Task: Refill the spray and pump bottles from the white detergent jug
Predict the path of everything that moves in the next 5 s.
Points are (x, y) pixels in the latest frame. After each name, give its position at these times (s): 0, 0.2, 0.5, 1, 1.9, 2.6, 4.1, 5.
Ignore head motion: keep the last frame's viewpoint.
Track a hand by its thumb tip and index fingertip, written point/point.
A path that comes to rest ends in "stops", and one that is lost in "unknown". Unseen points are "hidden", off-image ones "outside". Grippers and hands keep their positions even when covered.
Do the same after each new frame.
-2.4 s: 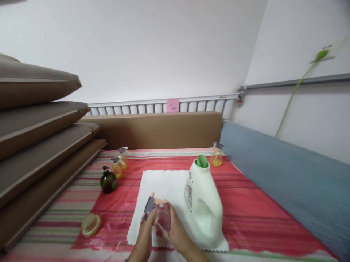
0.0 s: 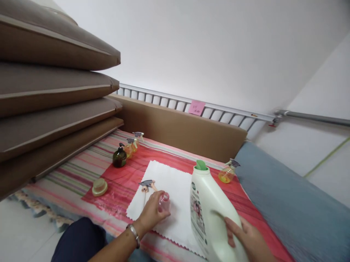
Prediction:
white detergent jug: (213, 217) (214, 231) (214, 231) (214, 231) (214, 229) stops
left hand: (166, 212)/(165, 193) (167, 214)/(166, 194) (169, 214)/(168, 195) (171, 217)/(169, 196) stops
right hand: (223, 213)/(231, 232) (229, 233)/(233, 246) unknown

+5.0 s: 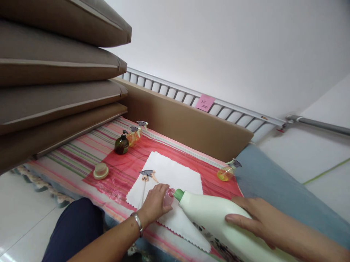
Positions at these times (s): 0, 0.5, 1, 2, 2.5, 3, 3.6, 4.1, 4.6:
white detergent jug: (220, 224) (220, 225) (220, 224) hidden hidden (220, 224) (218, 225) (214, 197) (211, 195)
pink clear bottle: (168, 197) (168, 198) (168, 197) (168, 198) (168, 198) (168, 198) (166, 195) (163, 195) (161, 195)
left hand: (169, 208)/(170, 188) (169, 208)/(170, 188) (169, 208)/(170, 188) (168, 208)/(170, 188) (169, 208)/(170, 189) (168, 208)/(170, 188) (167, 203)/(168, 186) (165, 206)/(164, 182) (164, 204)/(161, 181)

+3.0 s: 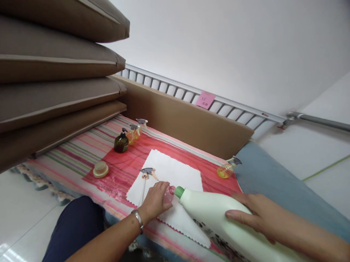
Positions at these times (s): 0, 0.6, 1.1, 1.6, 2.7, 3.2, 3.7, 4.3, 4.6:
white detergent jug: (220, 221) (218, 222) (214, 194) (211, 191) stops
pink clear bottle: (168, 195) (166, 192) (163, 193) (161, 192) (145, 188) (155, 193) stops
gray and pink spray head: (148, 172) (148, 172) (148, 172) (148, 172) (177, 157) (191, 159) (167, 175) stops
left hand: (169, 205)/(171, 186) (167, 201)/(168, 183) (165, 203)/(164, 180) (164, 201)/(161, 178) (147, 196)/(143, 173) (156, 200)/(154, 179) (156, 202)/(155, 179) (155, 201)/(155, 177) (164, 183)/(165, 173)
right hand: (226, 210)/(230, 216) (230, 218)/(228, 215) (223, 197)/(225, 205) (233, 211)/(236, 206) (171, 162)/(172, 161) (184, 164)/(185, 160) (162, 181)/(162, 176) (161, 184)/(162, 181) (160, 182)/(161, 180)

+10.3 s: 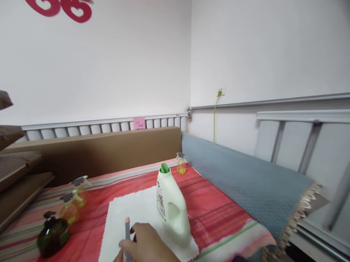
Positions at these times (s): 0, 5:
gray and pink spray head: (127, 237) (187, 162)
yellow-green clear bottle: (70, 214) (95, 223)
gray and green spray head: (68, 197) (93, 195)

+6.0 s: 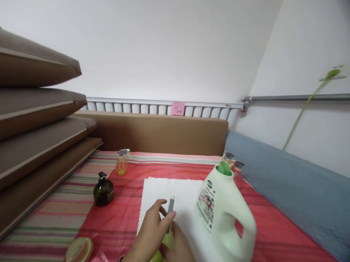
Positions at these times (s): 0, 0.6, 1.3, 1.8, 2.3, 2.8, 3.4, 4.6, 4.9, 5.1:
yellow-green clear bottle: (163, 246) (163, 244) (167, 229) (168, 228) (164, 232) (162, 222) (160, 222) (160, 221) (161, 223) (162, 224)
gray and green spray head: (171, 209) (165, 212) (165, 207) (163, 214) (161, 213) (165, 214) (164, 211) (160, 211) (160, 207) (169, 188)
left hand: (172, 208)/(168, 201) (168, 227)/(170, 218) (163, 231)/(167, 217) (166, 227)/(169, 220) (163, 225)/(165, 216) (160, 225)/(162, 214) (160, 224)/(161, 212) (162, 227)/(163, 218) (166, 232)/(163, 215) (169, 233)/(163, 215)
right hand: (159, 241)/(160, 216) (169, 249)/(168, 222) (164, 224)/(165, 221) (164, 222)/(163, 220) (163, 217)/(166, 216) (159, 215)/(163, 211) (160, 218)/(161, 213) (158, 215)/(158, 205) (157, 210)/(158, 206) (162, 192)/(165, 193)

